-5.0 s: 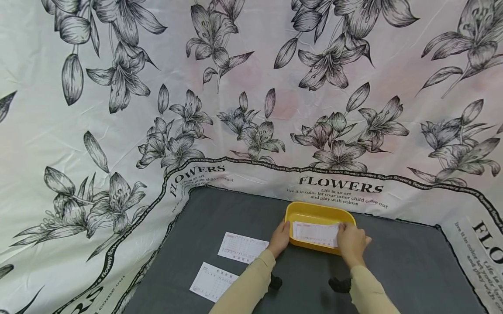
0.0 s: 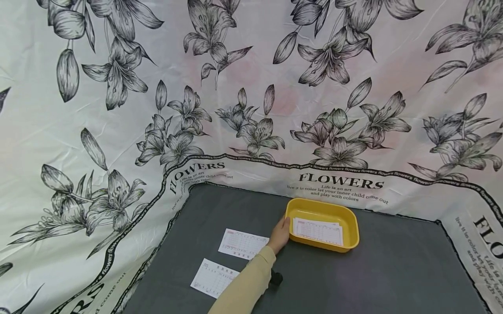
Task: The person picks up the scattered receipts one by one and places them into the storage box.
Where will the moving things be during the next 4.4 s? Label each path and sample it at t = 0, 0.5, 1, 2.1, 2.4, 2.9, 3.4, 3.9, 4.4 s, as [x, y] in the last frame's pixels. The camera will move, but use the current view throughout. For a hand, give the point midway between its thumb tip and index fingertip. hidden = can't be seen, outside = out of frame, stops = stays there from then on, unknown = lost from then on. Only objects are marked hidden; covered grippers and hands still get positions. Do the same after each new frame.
white paper receipt: hidden hidden [323, 290] [327, 229] [319, 231] [315, 231] [316, 232] stops

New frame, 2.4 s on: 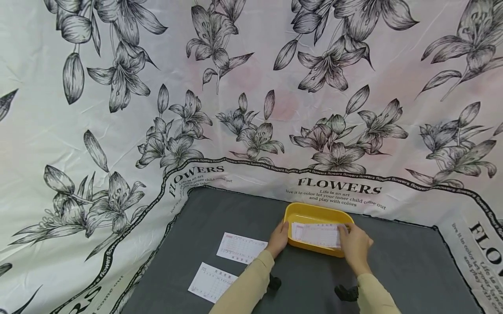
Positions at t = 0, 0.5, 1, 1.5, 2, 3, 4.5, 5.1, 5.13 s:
white paper receipt: [241, 249] [241, 249] [241, 249] [241, 249] [241, 249] [245, 250] [246, 247] [253, 227] [254, 225]
right hand: [344, 224] [336, 225] [342, 225] [357, 230] [359, 236] [360, 237] unknown

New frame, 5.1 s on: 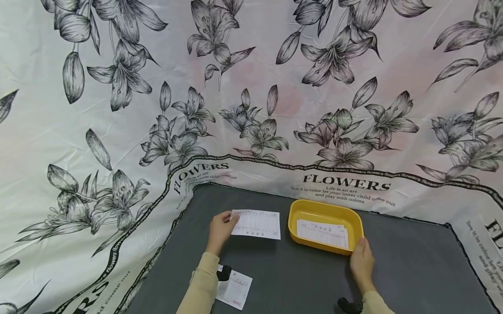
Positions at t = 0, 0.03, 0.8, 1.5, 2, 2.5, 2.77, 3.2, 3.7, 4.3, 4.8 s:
white paper receipt: [256, 224] [257, 222] [292, 219] [313, 224] [323, 230] [321, 232] stops
left hand: [243, 215] [244, 214] [277, 209] [301, 211] [307, 222] [307, 217] [300, 213] [278, 227] [247, 241] [213, 266] [211, 269]

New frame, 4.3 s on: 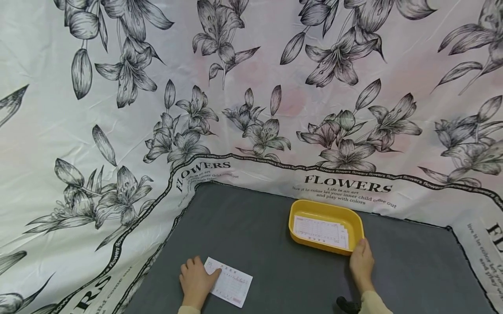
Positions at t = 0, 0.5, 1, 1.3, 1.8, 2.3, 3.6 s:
white paper receipt: [226, 282] [226, 282] [227, 283] [226, 278] [240, 251] [279, 225] [320, 231]
left hand: [213, 264] [212, 267] [214, 267] [213, 263] [229, 238] [266, 216] [307, 222]

